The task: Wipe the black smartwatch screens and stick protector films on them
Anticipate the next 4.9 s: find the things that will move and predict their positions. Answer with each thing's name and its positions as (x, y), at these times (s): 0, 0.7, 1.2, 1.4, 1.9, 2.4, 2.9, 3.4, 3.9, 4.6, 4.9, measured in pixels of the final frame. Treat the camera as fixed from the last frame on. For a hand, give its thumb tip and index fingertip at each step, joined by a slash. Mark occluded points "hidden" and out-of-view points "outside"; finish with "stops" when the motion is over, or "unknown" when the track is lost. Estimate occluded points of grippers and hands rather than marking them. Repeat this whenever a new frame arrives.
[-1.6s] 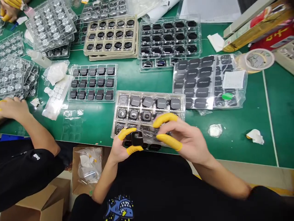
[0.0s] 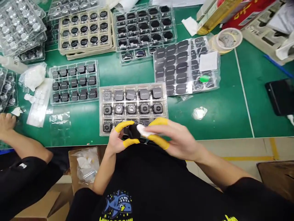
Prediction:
black smartwatch: (134, 131) (124, 134) (129, 131) (130, 131) (128, 130) (134, 131) (127, 133) (127, 133) (128, 132) (128, 132) (125, 131)
white cleaning wipe: (143, 130) (129, 134) (132, 129) (172, 105) (242, 103) (140, 138) (127, 137) (127, 139) (128, 127) stops
clear sheet of black protector films: (145, 139) (145, 136) (146, 134) (146, 133) (145, 134) hidden hidden hidden (140, 145) (139, 142) (137, 141)
left hand: (138, 143)/(133, 123) (135, 149)/(132, 127) (138, 141)/(133, 123) (134, 142)/(129, 124) (134, 137)/(125, 122) (140, 141)/(134, 123) (134, 146)/(131, 126) (133, 146)/(130, 126) (131, 143)/(128, 124) (132, 143)/(129, 125) (129, 141)/(125, 123)
right hand: (151, 138)/(144, 134) (135, 140)/(125, 142) (138, 132)/(128, 133) (171, 110)/(169, 106) (241, 95)/(251, 90) (148, 143)/(139, 139) (135, 138)/(126, 137) (134, 139)/(126, 140) (137, 129)/(128, 129) (137, 129)/(128, 129) (136, 127)/(125, 129)

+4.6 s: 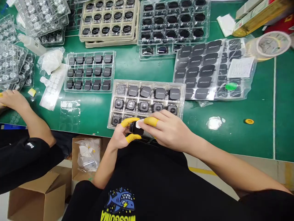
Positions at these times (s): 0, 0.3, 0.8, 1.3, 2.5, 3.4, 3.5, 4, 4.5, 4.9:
black smartwatch: (137, 128) (134, 126) (134, 126) (134, 128) (134, 132) (134, 131) (135, 131) (133, 128) (134, 130) (131, 129)
white cleaning wipe: (139, 124) (138, 122) (138, 124) (135, 132) (134, 130) (134, 121) (135, 121) (141, 135) (139, 122) (144, 132)
left hand: (140, 139)/(138, 121) (138, 137)/(135, 118) (138, 138)/(134, 118) (136, 142)/(136, 121) (137, 146)/(137, 123) (136, 141)/(135, 122) (137, 141)/(135, 121) (134, 141)/(133, 119) (136, 144)/(135, 119) (132, 143)/(132, 120)
right hand: (149, 126)/(139, 124) (149, 124)/(136, 124) (147, 127)/(135, 126) (144, 136)/(133, 135) (144, 135)/(134, 133) (142, 126)/(131, 125) (144, 125)/(132, 124) (153, 141)/(140, 143) (148, 126)/(135, 126) (154, 136)/(142, 140)

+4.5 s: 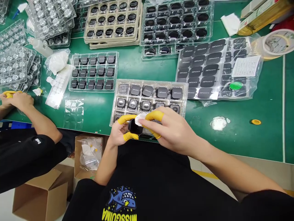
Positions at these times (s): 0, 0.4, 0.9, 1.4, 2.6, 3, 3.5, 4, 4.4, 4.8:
white cleaning wipe: (140, 119) (144, 129) (142, 120) (135, 126) (145, 119) (143, 121) (141, 121) (141, 118) (136, 127) (138, 120)
left hand: (137, 140)/(136, 117) (133, 140)/(133, 118) (133, 142)/(135, 119) (135, 140)/(136, 118) (131, 144)/(132, 118) (136, 143)/(133, 119) (136, 141)/(133, 118) (136, 140)/(134, 118) (135, 142)/(136, 120) (138, 141)/(138, 120)
right hand: (150, 123)/(136, 123) (155, 133)/(143, 137) (153, 122)/(139, 122) (145, 130)/(133, 132) (154, 121)/(144, 122) (153, 123)/(142, 124) (152, 123)/(142, 124) (150, 128)/(137, 125) (144, 138)/(134, 136) (147, 128)/(133, 125)

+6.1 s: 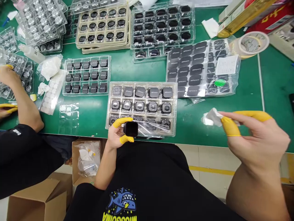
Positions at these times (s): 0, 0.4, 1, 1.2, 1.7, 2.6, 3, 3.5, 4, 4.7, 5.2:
black smartwatch: (131, 129) (130, 128) (142, 140) (141, 142) (140, 138) (139, 137) (140, 137) (142, 138) (145, 138) (138, 143) (143, 139)
white cleaning wipe: (214, 117) (271, 107) (234, 111) stops
clear sheet of black protector films: (151, 130) (149, 132) (157, 138) (152, 138) (151, 133) (152, 131) (152, 131) (153, 132) (154, 126) (150, 126) (154, 133)
black protector film: hidden hidden hidden hidden (141, 123) (142, 122) (143, 123) (144, 123) (145, 118) (144, 121) (145, 118)
left hand: (131, 143)/(130, 120) (132, 140)/(128, 120) (133, 129)/(132, 128) (120, 140)/(114, 133) (138, 138)/(132, 131) (140, 151)/(140, 128) (143, 152)/(143, 128) (145, 152)/(145, 128) (149, 153)/(148, 130) (140, 159)/(138, 132) (147, 153)/(144, 131)
right hand: (223, 118)/(219, 113) (267, 111)/(266, 106) (162, 135)/(155, 122) (151, 134)/(148, 132) (149, 128)/(148, 124) (152, 122)/(145, 124) (151, 121)/(145, 118) (149, 119)/(146, 120) (149, 112)/(150, 115) (148, 117)/(147, 118) (151, 115)/(150, 115)

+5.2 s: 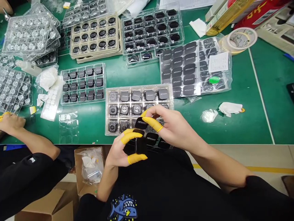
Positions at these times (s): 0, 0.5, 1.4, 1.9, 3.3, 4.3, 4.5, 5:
black smartwatch: (142, 145) (141, 144) (143, 142) (140, 141) (134, 134) stops
clear sheet of black protector films: (152, 139) (155, 139) (156, 133) (152, 135) (150, 140) stops
black protector film: (142, 123) (145, 119) (150, 113) (164, 99) (133, 133) stops
left hand: (147, 160)/(143, 137) (146, 160)/(141, 135) (150, 154)/(143, 134) (146, 151)/(139, 132) (137, 149)/(132, 124) stops
right hand: (147, 121)/(146, 121) (148, 114)/(151, 116) (152, 109)/(156, 110) (166, 99)/(171, 100) (136, 130)/(140, 133) stops

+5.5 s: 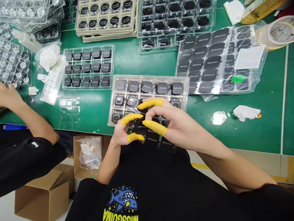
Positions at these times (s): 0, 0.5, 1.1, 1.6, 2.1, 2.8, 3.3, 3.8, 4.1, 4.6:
black smartwatch: (140, 127) (140, 127) (140, 126) (140, 127) (140, 127) (140, 122) (137, 123) (134, 119) (135, 118) (133, 120)
clear sheet of black protector films: (159, 137) (159, 137) (158, 136) (159, 137) (158, 137) (149, 129) (146, 131) (146, 138) (146, 138) (143, 138)
black protector film: (141, 126) (141, 126) (140, 126) (141, 126) (140, 126) (140, 122) (137, 123) (134, 119) (135, 118) (133, 119)
left hand: (141, 143)/(140, 117) (141, 142)/(139, 117) (141, 141)/(139, 117) (141, 142)/(139, 117) (141, 140)/(138, 116) (140, 137)/(138, 114) (141, 136)/(137, 115) (136, 121)/(137, 112) (136, 120)/(137, 111) (134, 121)/(137, 112)
right hand: (145, 124)/(147, 126) (144, 123)/(147, 126) (145, 122)/(146, 126) (145, 122)/(146, 126) (143, 120)/(145, 123) (135, 126)/(138, 120) (130, 119)/(138, 123) (134, 110)/(141, 123) (135, 115)/(139, 124) (129, 120)/(138, 123)

